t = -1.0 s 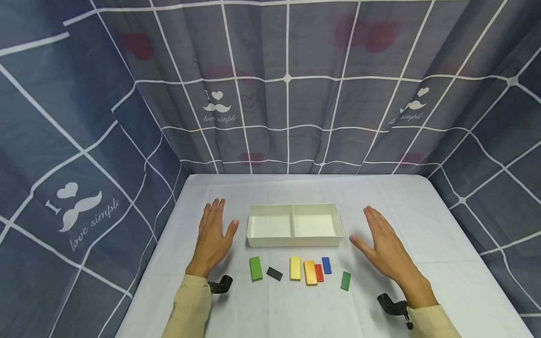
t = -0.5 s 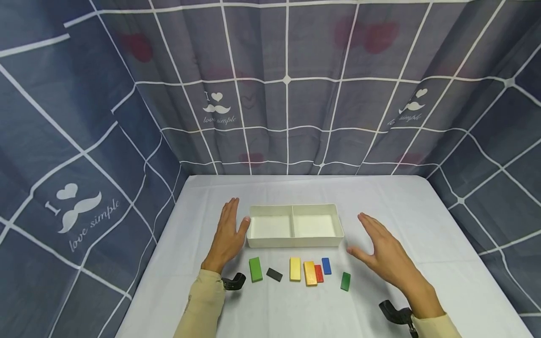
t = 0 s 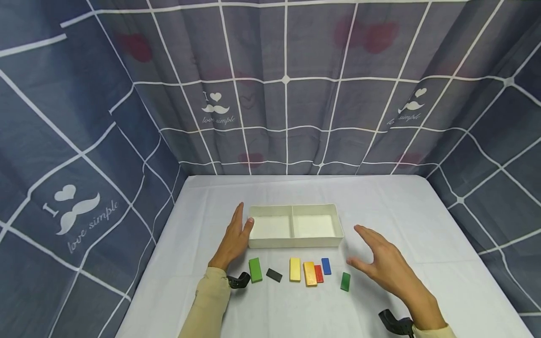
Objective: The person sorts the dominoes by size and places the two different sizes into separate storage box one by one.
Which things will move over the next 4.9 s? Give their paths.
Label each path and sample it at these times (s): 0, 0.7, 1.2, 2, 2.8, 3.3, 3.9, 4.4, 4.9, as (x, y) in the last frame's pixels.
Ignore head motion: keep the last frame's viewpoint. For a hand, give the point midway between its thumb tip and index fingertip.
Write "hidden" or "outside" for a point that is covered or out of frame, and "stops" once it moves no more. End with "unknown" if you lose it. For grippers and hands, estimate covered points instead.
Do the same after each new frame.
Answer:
small dark green domino: (346, 282) (346, 282) (346, 282) (345, 280) (346, 280) (347, 267) (341, 248) (334, 238) (327, 230)
right hand: (352, 245) (348, 265) (343, 279) (343, 287) (344, 286) (346, 272) (341, 252) (333, 241) (326, 234)

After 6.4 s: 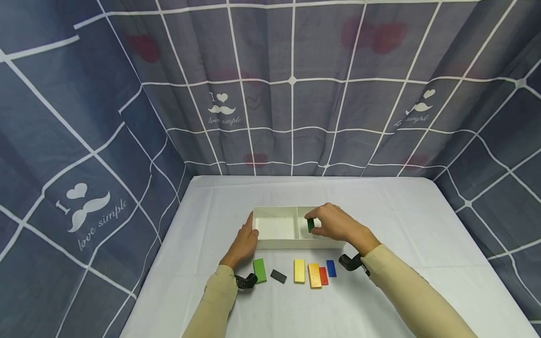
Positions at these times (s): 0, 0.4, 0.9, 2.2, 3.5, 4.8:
right hand: (308, 227) (303, 229) (302, 233) (303, 233) (331, 241) (338, 277)

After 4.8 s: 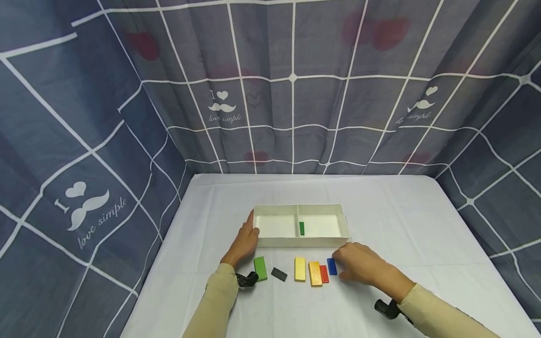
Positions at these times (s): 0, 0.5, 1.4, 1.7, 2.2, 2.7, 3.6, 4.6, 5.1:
small blue domino: (332, 267) (332, 267) (332, 267) (333, 267) (332, 264) (333, 256) (329, 236) (323, 228) (321, 226)
right hand: (339, 276) (338, 275) (338, 274) (338, 274) (338, 273) (337, 263) (333, 242) (325, 233) (322, 230)

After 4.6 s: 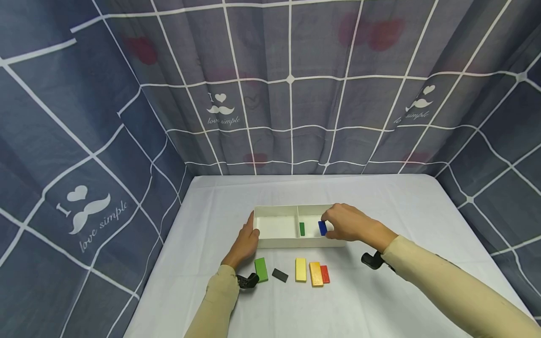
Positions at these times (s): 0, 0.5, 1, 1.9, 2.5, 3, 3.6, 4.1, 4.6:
small blue domino: (323, 228) (321, 226) (319, 226) (311, 228) (308, 229) stops
right hand: (325, 233) (322, 231) (319, 230) (312, 233) (310, 233) (310, 233) (309, 233) (309, 230) (318, 225)

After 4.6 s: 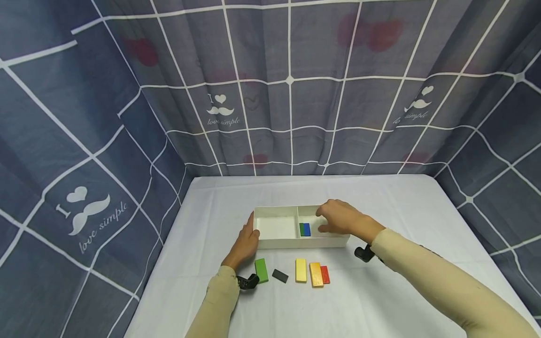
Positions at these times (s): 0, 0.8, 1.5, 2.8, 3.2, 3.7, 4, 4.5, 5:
right hand: (317, 226) (331, 231) (335, 244) (335, 270) (333, 274) (331, 277) (330, 278) stops

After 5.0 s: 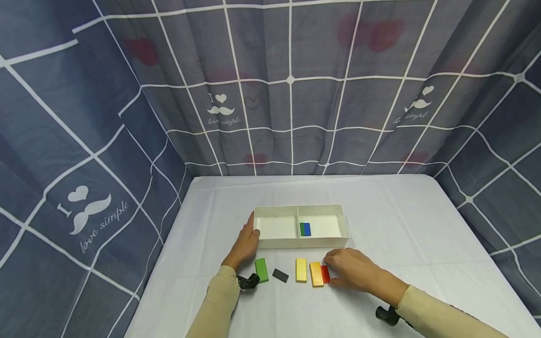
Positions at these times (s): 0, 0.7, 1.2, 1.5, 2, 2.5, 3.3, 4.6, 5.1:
small red domino: (325, 274) (326, 274) (326, 274) (326, 273) (327, 267) (328, 263) (328, 245) (325, 228) (322, 225)
right hand: (328, 279) (330, 281) (330, 280) (330, 280) (332, 274) (332, 267) (333, 249) (329, 232) (325, 230)

